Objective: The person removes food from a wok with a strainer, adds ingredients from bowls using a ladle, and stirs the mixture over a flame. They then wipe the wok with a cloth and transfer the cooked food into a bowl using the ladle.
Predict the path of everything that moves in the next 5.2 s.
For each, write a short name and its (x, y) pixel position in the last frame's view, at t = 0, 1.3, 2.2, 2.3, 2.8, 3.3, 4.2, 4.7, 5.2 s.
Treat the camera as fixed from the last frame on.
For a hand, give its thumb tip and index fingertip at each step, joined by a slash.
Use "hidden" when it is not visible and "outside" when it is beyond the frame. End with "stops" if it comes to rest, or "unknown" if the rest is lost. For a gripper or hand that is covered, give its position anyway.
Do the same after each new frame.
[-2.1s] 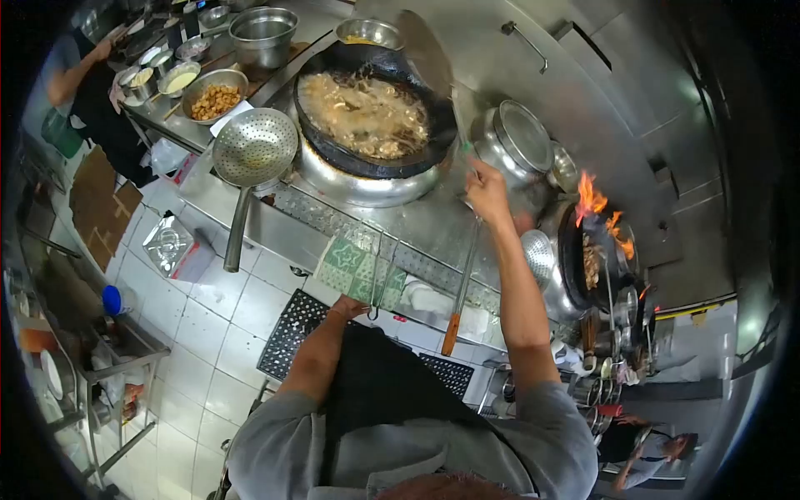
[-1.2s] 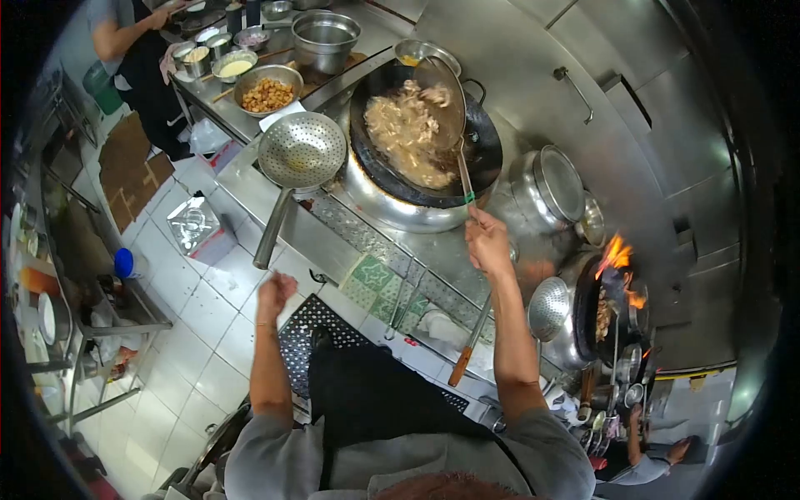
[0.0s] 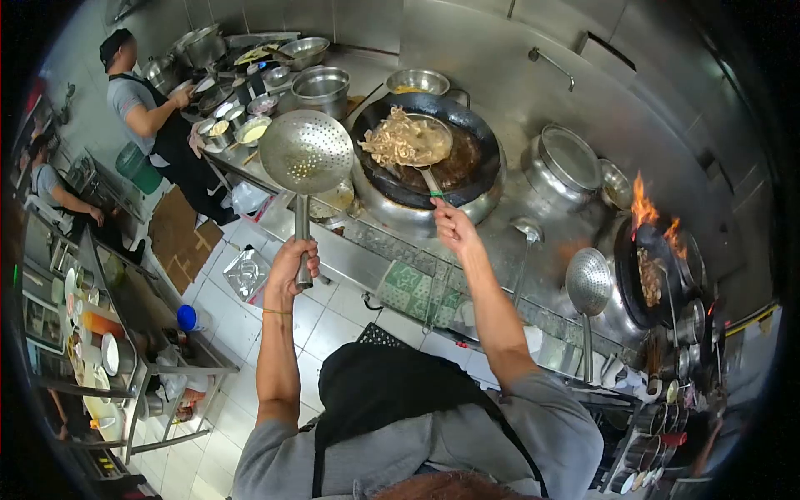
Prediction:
wire mesh skimmer with green-banded handle: (416, 141) (498, 103) (436, 133) (431, 127) (444, 104) (461, 86) (432, 137) (441, 112) (463, 150)
perforated steel strainer scoop: (306, 157) (403, 113) (378, 96) (378, 96) (355, 114) (401, 123) (305, 176) (323, 192) (324, 192)
left hand: (312, 243)/(309, 244) (399, 174)/(390, 181) (368, 136)/(356, 143) (367, 138)/(356, 144) (361, 161)/(356, 163) (393, 161)/(385, 166) (304, 240)/(301, 245) (309, 246)/(327, 249) (321, 344)/(330, 347)
right hand: (439, 206)/(434, 201) (523, 188)/(517, 180) (450, 186)/(450, 181) (448, 182)/(445, 178) (492, 183)/(486, 173) (508, 170)/(501, 164) (467, 199)/(459, 190) (480, 186)/(474, 176) (510, 217)/(503, 211)

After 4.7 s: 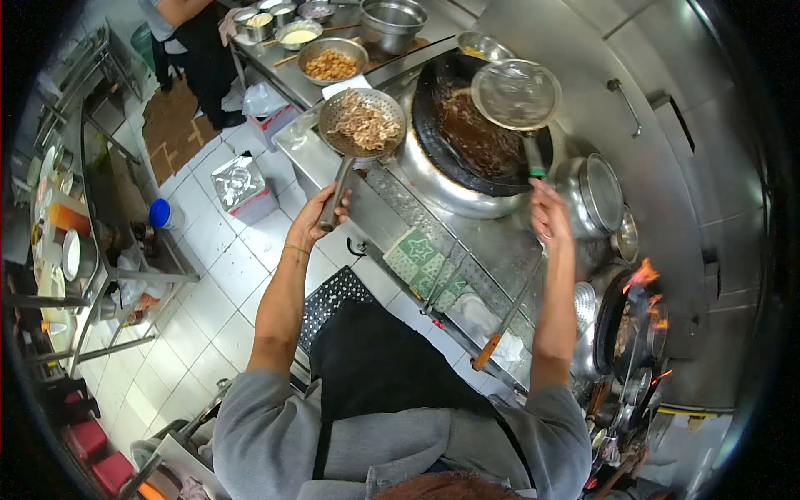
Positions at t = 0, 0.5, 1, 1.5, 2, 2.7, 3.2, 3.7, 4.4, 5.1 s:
wire mesh skimmer with green-banded handle: (516, 97) (521, 144) (487, 122) (627, 233) (584, 231) (553, 246) stops
perforated steel strainer scoop: (361, 126) (362, 126) (362, 126) (362, 126) (362, 126) (367, 115) (353, 145) (286, 376) outside outside
left hand: (330, 182)/(349, 193) (302, 285)/(310, 289) (303, 333)/(306, 332) (318, 369)/(317, 373) (300, 211)/(316, 213) (387, 191)/(382, 196) (385, 245)/(385, 250) (367, 443)/(361, 437) outside outside
right hand: (538, 195)/(533, 181) (553, 238)/(546, 227) (539, 249)/(529, 232) (630, 251)/(630, 250) (555, 324)/(565, 316) (556, 311)/(561, 300) (559, 313)/(559, 303) (516, 329)/(514, 311) (395, 408)/(385, 397) (441, 354)/(435, 344)

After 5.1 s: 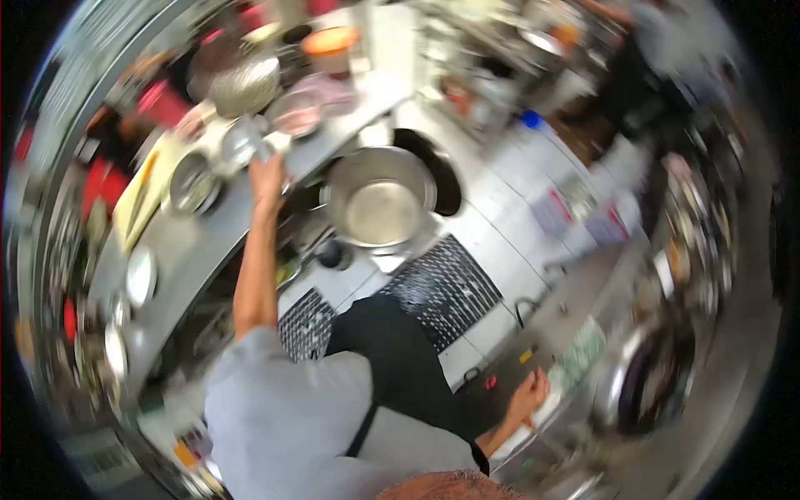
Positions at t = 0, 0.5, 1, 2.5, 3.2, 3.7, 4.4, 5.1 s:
perforated steel strainer scoop: (245, 87) (645, 249) (656, 300) (653, 312) stops
left hand: (281, 153)/(278, 154) (592, 263)/(589, 265) (619, 270)/(615, 272) outside outside outside outside outside
right hand: (532, 374)/(539, 368) (519, 404)/(524, 400) (444, 463)/(455, 462) outside outside outside outside outside

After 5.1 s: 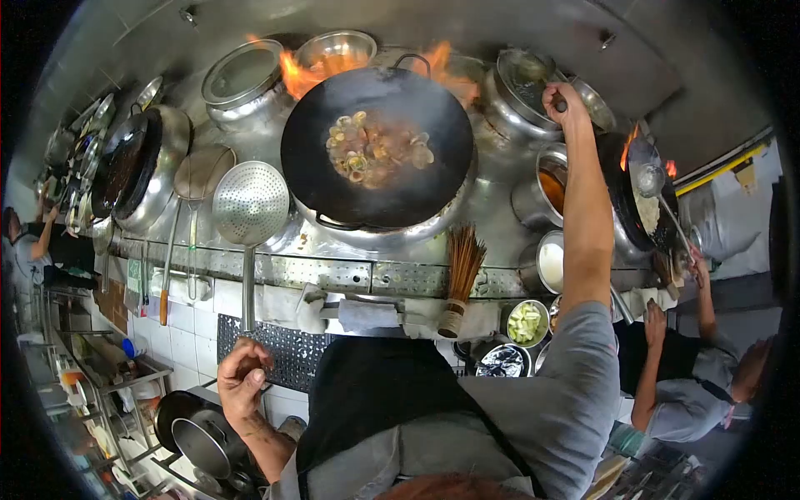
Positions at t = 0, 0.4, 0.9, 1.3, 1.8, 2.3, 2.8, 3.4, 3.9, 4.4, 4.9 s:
long steel ladle with dark handle: (545, 87) (562, 135) (590, 174) (551, 119) (571, 166) (589, 306) (561, 341) (537, 332) stops
left hand: (263, 377)/(249, 346) (289, 336)/(284, 314) (333, 324)/(342, 317) (277, 319)/(283, 311) (301, 313)/(306, 304) (468, 311)/(474, 303) (522, 280)/(543, 270) (523, 275)/(541, 267) (521, 277)/(542, 269) stops
right hand: (549, 82)/(553, 86) (557, 167)/(562, 154) (581, 206)/(581, 216) (542, 143)/(542, 147) (587, 184)/(579, 187) (599, 361)/(592, 363) (536, 371)/(543, 366) (513, 369)/(528, 359) (514, 367)/(531, 358) (519, 359)/(532, 353) (520, 364)/(536, 355)

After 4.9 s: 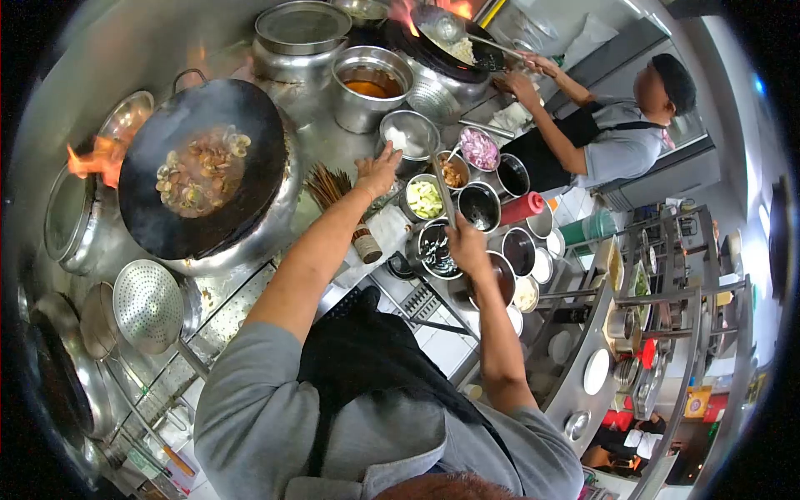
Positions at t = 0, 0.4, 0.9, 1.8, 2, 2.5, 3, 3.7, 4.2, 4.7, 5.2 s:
black stir-fry wok with clams: (202, 169) (202, 169) (202, 169) (202, 169) (202, 169) (202, 169) (202, 169) (220, 187) (231, 183) (216, 203) (201, 184)
long steel ladle with dark handle: (442, 190) (433, 192) (430, 192) (433, 188) (437, 189) (456, 181) (464, 180) (350, 178) (242, 220) (295, 187) (297, 209)
left hand: (386, 175)/(399, 152) (383, 169)/(397, 149) (384, 175)/(399, 153) (382, 177)/(397, 151) (384, 178)/(397, 153) (366, 208)/(362, 206) (284, 293)/(289, 320) (229, 250)/(217, 245) (216, 222)/(210, 231) (252, 256)/(249, 270) (235, 231)/(232, 242)
right hand: (449, 229)/(455, 212) (440, 235)/(446, 221) (432, 235)/(438, 219) (438, 234)/(443, 218) (439, 231)/(444, 217) (465, 216)/(460, 208) (477, 202)/(473, 208) (407, 200)/(388, 207) (260, 239)/(255, 226) (346, 215)/(333, 192) (386, 216)/(362, 195)

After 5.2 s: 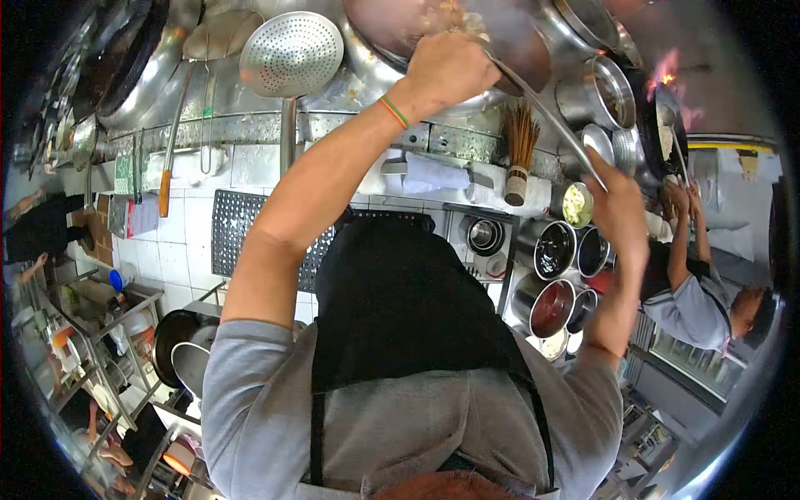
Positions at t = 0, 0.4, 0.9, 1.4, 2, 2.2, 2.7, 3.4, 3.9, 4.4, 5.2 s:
black stir-fry wok with clams: (448, 22) (442, 38) (447, 19) (434, 9) (440, 14) stops
long steel ladle with dark handle: (540, 110) (539, 92) (530, 95) (547, 81) (510, 121) (513, 119) (511, 121) (524, 121) (534, 130) (517, 124) (482, 62)
left hand: (492, 70)/(472, 73) (460, 113)/(439, 121) (477, 78)/(458, 85) (465, 74)/(451, 72) (468, 62)/(447, 58) (465, 61)/(445, 57) (462, 60)/(448, 59) (452, 222)/(447, 228) (450, 224)/(444, 230) (458, 229)/(451, 233) (430, 93)/(445, 71)
right hand: (593, 181)/(591, 152) (574, 170)/(577, 143) (565, 165)/(565, 132) (526, 167)/(537, 146) (480, 186)/(503, 160) (481, 187)/(505, 159) (481, 187)/(505, 161) (506, 195)/(520, 161) (514, 198)/(528, 165) (495, 189)/(509, 163) (476, 99)/(478, 86)

